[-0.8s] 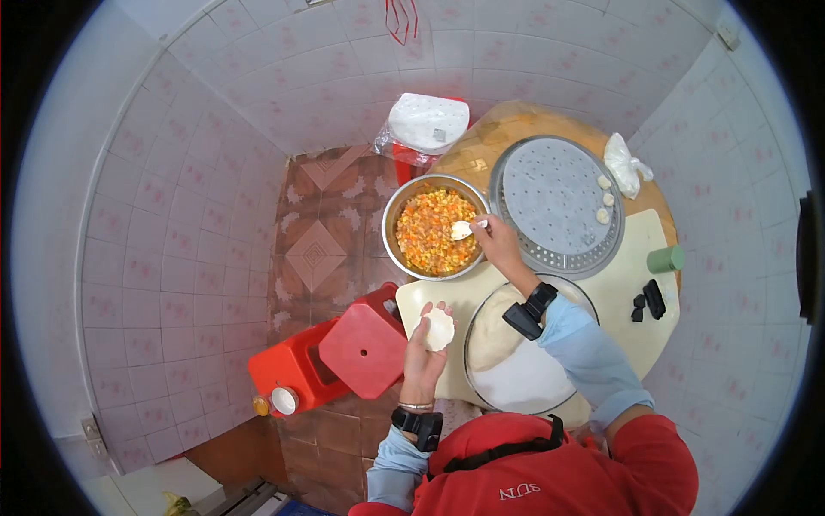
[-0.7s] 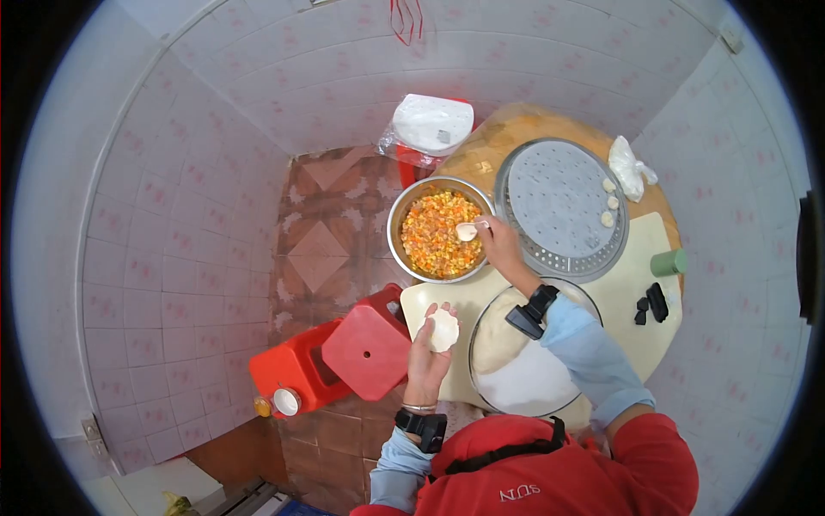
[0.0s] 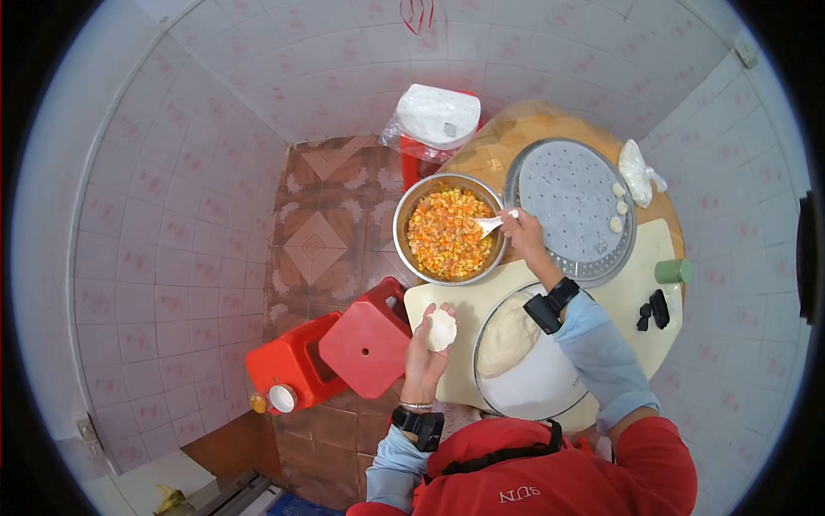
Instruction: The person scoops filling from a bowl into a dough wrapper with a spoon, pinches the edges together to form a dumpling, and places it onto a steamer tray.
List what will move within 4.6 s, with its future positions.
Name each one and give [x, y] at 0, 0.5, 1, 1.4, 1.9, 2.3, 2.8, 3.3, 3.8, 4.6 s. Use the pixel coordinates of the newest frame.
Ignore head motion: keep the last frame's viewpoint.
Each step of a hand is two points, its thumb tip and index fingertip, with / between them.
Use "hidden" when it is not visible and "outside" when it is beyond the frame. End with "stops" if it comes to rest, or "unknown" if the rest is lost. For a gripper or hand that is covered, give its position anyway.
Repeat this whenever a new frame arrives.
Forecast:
white soup spoon: [494, 223] [493, 229] [495, 230] [475, 272] [475, 290] [502, 244] [494, 223] [490, 235] [478, 274] [491, 235]
round dough wrapper: [441, 329] [441, 333] [440, 320] [456, 290] [456, 296] [452, 300] [443, 307] [447, 297] [454, 291] [460, 304]
left hand: [426, 318]/[434, 305] [426, 323]/[436, 314] [424, 314]/[433, 302] [436, 280]/[452, 265] [440, 288]/[452, 271] [438, 293]/[446, 277] [430, 300]/[439, 289] [433, 291]/[441, 278] [440, 281]/[454, 270] [447, 296]/[456, 282]
right hand: [505, 216]/[499, 216] [504, 222]/[501, 219] [510, 221]/[502, 222] [499, 268]/[493, 261] [501, 304]/[495, 292] [525, 248]/[520, 243] [509, 224]/[506, 219] [514, 228]/[507, 226] [499, 275]/[496, 268] [513, 252]/[516, 244]

